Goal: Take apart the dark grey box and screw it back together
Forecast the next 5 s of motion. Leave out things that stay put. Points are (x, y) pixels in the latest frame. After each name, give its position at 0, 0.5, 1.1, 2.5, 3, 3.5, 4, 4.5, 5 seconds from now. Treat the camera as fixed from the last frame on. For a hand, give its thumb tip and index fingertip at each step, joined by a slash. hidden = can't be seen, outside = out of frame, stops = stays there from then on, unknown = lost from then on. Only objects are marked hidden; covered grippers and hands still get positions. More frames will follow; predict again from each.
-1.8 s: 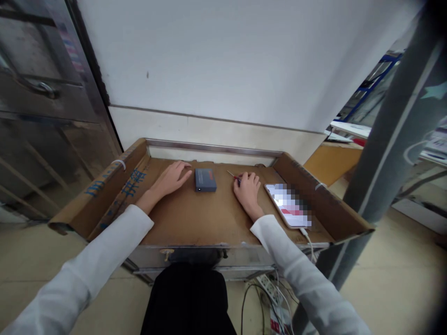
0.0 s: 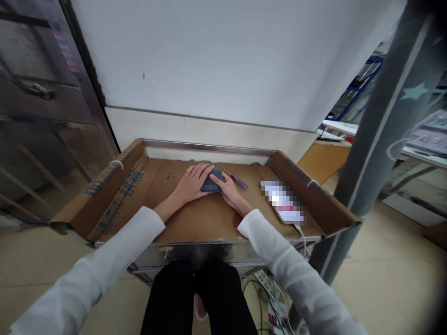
dark grey box cover: (211, 181) (209, 180) (193, 170) (197, 164) stops
dark grey box base with circuit board: (214, 184) (215, 184) (221, 178) (218, 185) (213, 185) (210, 183) stops
purple and red screwdriver: (237, 181) (237, 181) (237, 181) (237, 181) (237, 182) (224, 157) (218, 153) (223, 163) (215, 165)
left hand: (212, 189)/(213, 167) (210, 188)/(213, 170) (198, 179)/(195, 157) (216, 196)/(217, 179) (211, 194)/(209, 178) (208, 191)/(207, 177) stops
right hand: (213, 175)/(212, 172) (217, 169)/(218, 179) (237, 165)/(235, 177) (239, 177)/(239, 171) (235, 181)/(241, 180) (223, 159)/(226, 156) (216, 155)/(220, 153) (227, 155)/(227, 165) (216, 158)/(219, 167)

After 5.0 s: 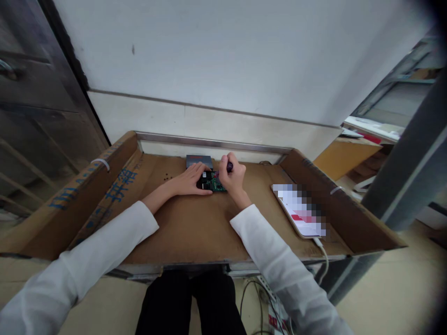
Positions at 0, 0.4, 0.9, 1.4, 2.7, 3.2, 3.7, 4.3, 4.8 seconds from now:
purple and red screwdriver: (223, 169) (224, 169) (224, 169) (220, 165) (213, 161) (212, 160) (211, 161) (212, 162) (214, 159)
right hand: (222, 157)/(225, 169) (223, 156)/(225, 167) (224, 155)/(225, 166) (214, 156)/(220, 155) (210, 142)/(216, 147) (219, 135)/(211, 144) (212, 139)/(215, 148) (213, 136)/(218, 146) (225, 134)/(213, 149)

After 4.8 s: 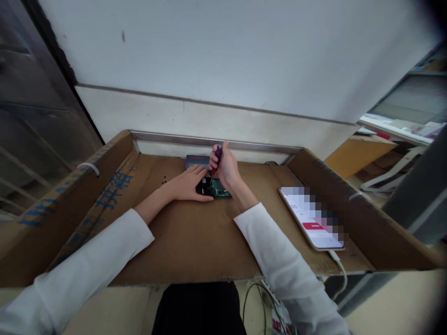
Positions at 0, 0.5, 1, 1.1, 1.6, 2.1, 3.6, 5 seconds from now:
right hand: (228, 134)/(214, 150) (217, 136)/(213, 149) (209, 140)/(216, 146) (210, 139)/(214, 147) (221, 134)/(214, 149) (212, 141)/(219, 148) stops

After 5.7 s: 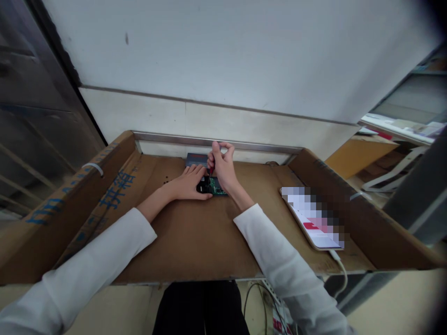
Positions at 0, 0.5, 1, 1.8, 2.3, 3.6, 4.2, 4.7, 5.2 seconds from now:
right hand: (215, 141)/(221, 146) (228, 137)/(216, 148) (221, 137)/(218, 146) (217, 140)/(218, 146) (218, 139)/(221, 147) (212, 141)/(206, 146) (217, 140)/(217, 149) stops

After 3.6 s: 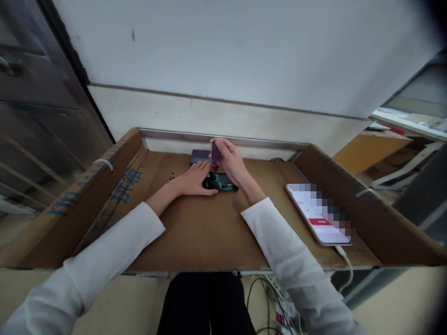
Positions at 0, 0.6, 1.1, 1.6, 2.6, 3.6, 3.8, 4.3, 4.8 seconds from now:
right hand: (218, 137)/(212, 143) (223, 136)/(223, 145) (221, 135)/(225, 144) (220, 137)/(224, 142) (221, 138)/(220, 144) (231, 134)/(222, 142) (224, 135)/(229, 142) (233, 132)/(221, 143) (227, 134)/(223, 143)

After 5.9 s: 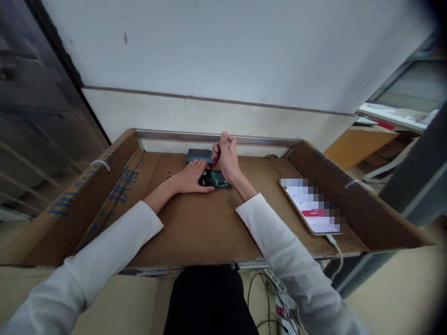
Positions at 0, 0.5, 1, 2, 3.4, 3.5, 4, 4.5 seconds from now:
right hand: (223, 132)/(223, 140) (226, 131)/(217, 140) (216, 136)/(216, 143) (220, 133)/(211, 141) (222, 131)/(211, 142) (224, 130)/(211, 142) (212, 137)/(215, 143) (216, 134)/(219, 141)

